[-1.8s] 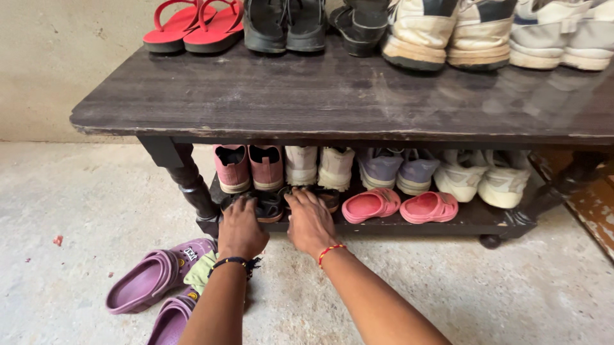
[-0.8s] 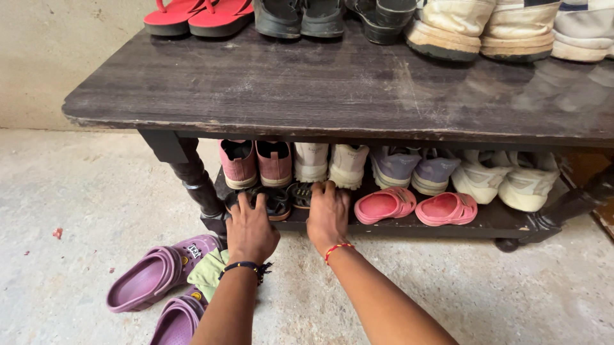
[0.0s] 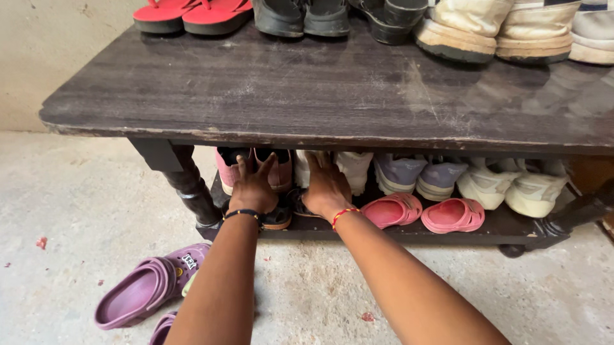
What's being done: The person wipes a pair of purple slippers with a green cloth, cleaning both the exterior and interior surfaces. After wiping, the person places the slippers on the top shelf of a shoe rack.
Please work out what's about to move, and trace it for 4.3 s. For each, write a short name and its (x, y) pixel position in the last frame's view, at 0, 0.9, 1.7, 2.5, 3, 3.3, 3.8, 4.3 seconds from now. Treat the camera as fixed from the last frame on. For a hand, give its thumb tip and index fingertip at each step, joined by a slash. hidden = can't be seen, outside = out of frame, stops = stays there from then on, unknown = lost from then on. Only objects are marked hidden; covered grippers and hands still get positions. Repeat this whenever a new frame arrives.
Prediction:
pink slip-on shoe: (228, 169) (232, 162) (230, 163) (234, 163) (242, 171) stops
left hand: (271, 192)/(273, 149) (257, 181)/(263, 150) (251, 165)/(248, 167) (273, 181)/(250, 164) (315, 198)/(285, 170) (351, 219)/(339, 189) (379, 200)/(365, 180) (381, 195)/(367, 177)
right hand: (307, 196)/(307, 146) (289, 190)/(273, 166) (286, 171)/(284, 167) (303, 196)/(295, 166) (346, 215)/(334, 187) (375, 233)/(371, 193) (386, 210)/(403, 176) (394, 203)/(402, 173)

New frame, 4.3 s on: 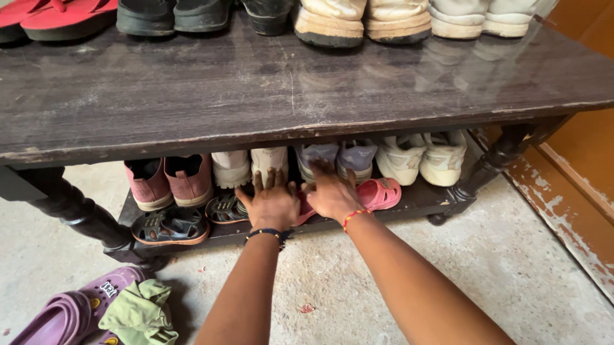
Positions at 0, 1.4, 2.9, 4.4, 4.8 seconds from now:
green cloth: (140, 312) (140, 312) (140, 312) (133, 297) (146, 297)
left hand: (292, 185)/(280, 168) (380, 187)/(375, 171) (365, 195)/(363, 163) (94, 331)/(88, 308) (121, 325)/(89, 306)
right hand: (306, 190)/(312, 160) (402, 184)/(449, 160) (382, 187)/(387, 164) (120, 344)/(99, 304) (144, 330)/(124, 275)

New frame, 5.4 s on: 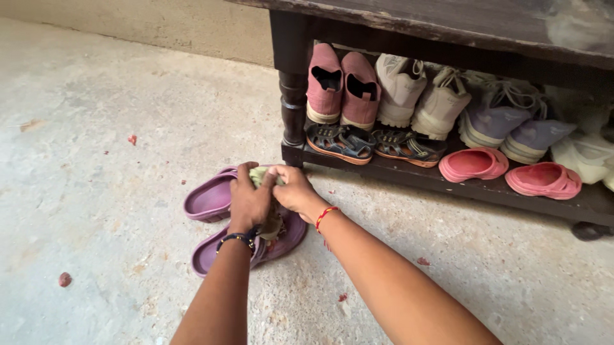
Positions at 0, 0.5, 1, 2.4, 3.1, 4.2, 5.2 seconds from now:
green cloth: (263, 187) (231, 225) (256, 243) (405, 231) (396, 212) (416, 222) (373, 207)
purple clog slipper: (217, 195) (233, 192) (243, 213) (367, 267) (369, 261) stops
purple clog slipper: (251, 245) (249, 243) (286, 261) (419, 280) (414, 269) stops
left hand: (271, 172)/(252, 166) (241, 207)/(227, 178) (272, 220)/(254, 214) (412, 206)/(412, 204) (385, 187)/(385, 187) (440, 202)/(403, 188) (386, 195)/(375, 192)
right hand: (271, 189)/(258, 175) (244, 247)/(254, 209) (284, 253)/(285, 221) (426, 217)/(415, 219) (436, 213)/(429, 200) (444, 211)/(433, 194) (398, 211)/(393, 199)

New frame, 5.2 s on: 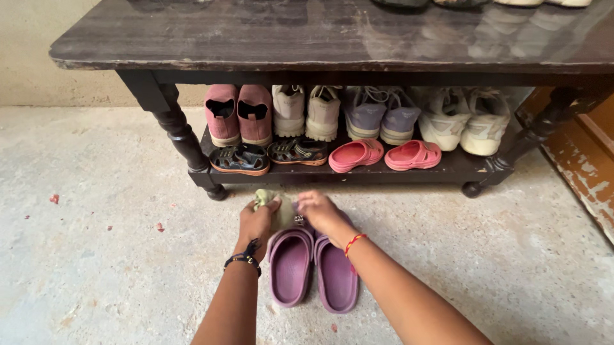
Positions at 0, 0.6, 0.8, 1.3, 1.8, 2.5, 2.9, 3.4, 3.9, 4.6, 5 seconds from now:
green cloth: (275, 208) (275, 204) (274, 213) (267, 216) (264, 218) (265, 199) (287, 216) (279, 197) (277, 204) (275, 213) (277, 213)
left hand: (277, 195)/(274, 194) (283, 208)/(268, 202) (281, 213)/(266, 209) (275, 218)/(254, 215) (271, 219)/(253, 219) (272, 205)/(257, 189) (286, 230)/(287, 217) (282, 206)/(278, 188) (287, 220)/(271, 223) (277, 225)/(276, 222) (276, 209)/(269, 208)
right hand: (301, 207)/(299, 199) (307, 236)/(296, 213) (298, 237)/(293, 217) (291, 244)/(286, 240) (280, 254)/(283, 224) (295, 231)/(308, 213) (300, 235)/(308, 220) (288, 240)/(305, 228) (289, 240)/(306, 225) (293, 240)/(305, 223) (291, 239)/(305, 216)

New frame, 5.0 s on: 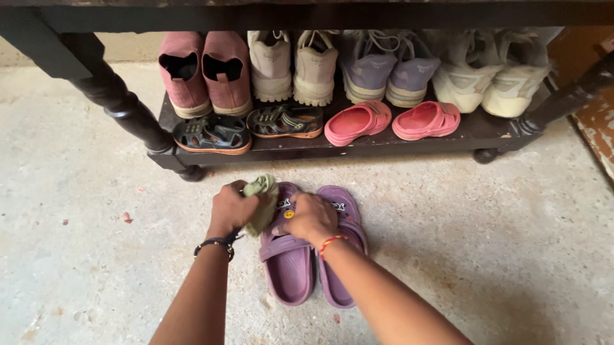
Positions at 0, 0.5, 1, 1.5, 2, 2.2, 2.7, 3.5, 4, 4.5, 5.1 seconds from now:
green cloth: (261, 201) (276, 190) (288, 181) (286, 197) (289, 191) (288, 201) (281, 187) (297, 188) (293, 192) (268, 195) (291, 189)
left hand: (260, 197)/(251, 194) (262, 185)/(259, 187) (294, 251)/(275, 200) (293, 243)/(277, 194) (284, 239)/(268, 200) (274, 232)/(265, 200) (279, 238)/(266, 201) (273, 231)/(264, 198) (270, 230)/(278, 200) (276, 233)/(283, 207) (275, 230)/(282, 203)
right hand: (279, 232)/(295, 203) (272, 185)/(273, 180) (293, 189)/(296, 167) (293, 213)/(288, 192) (306, 211)/(292, 182) (302, 223)/(291, 198) (302, 197)/(279, 172) (303, 195)/(300, 176) (311, 206)/(302, 193) (286, 198)/(268, 187) (301, 203)/(292, 180)

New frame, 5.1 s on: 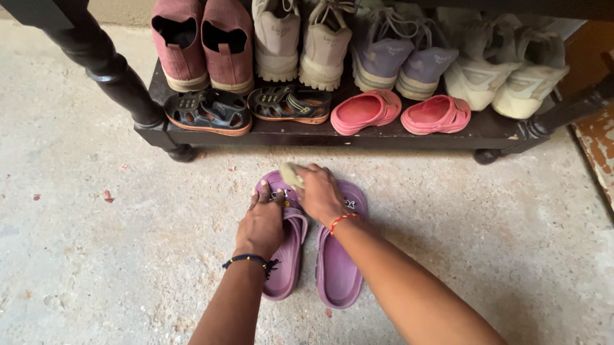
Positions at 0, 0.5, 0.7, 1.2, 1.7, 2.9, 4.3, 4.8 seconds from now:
green cloth: (291, 175) (283, 177) (283, 170) (256, 180) (285, 171) (290, 171) (258, 196) (272, 194)
left hand: (272, 218)/(280, 189) (277, 224)/(282, 195) (283, 232)/(276, 184) (254, 172)/(245, 152) (285, 186)/(291, 161) (283, 174)/(284, 163) (260, 198)/(247, 193) (261, 208)/(267, 190)
right hand: (300, 191)/(292, 166) (295, 198)/(292, 181) (285, 187)/(291, 167) (272, 158)/(266, 161) (285, 207)/(291, 185) (281, 210)/(288, 201) (267, 225)/(288, 194) (270, 225)/(289, 195)

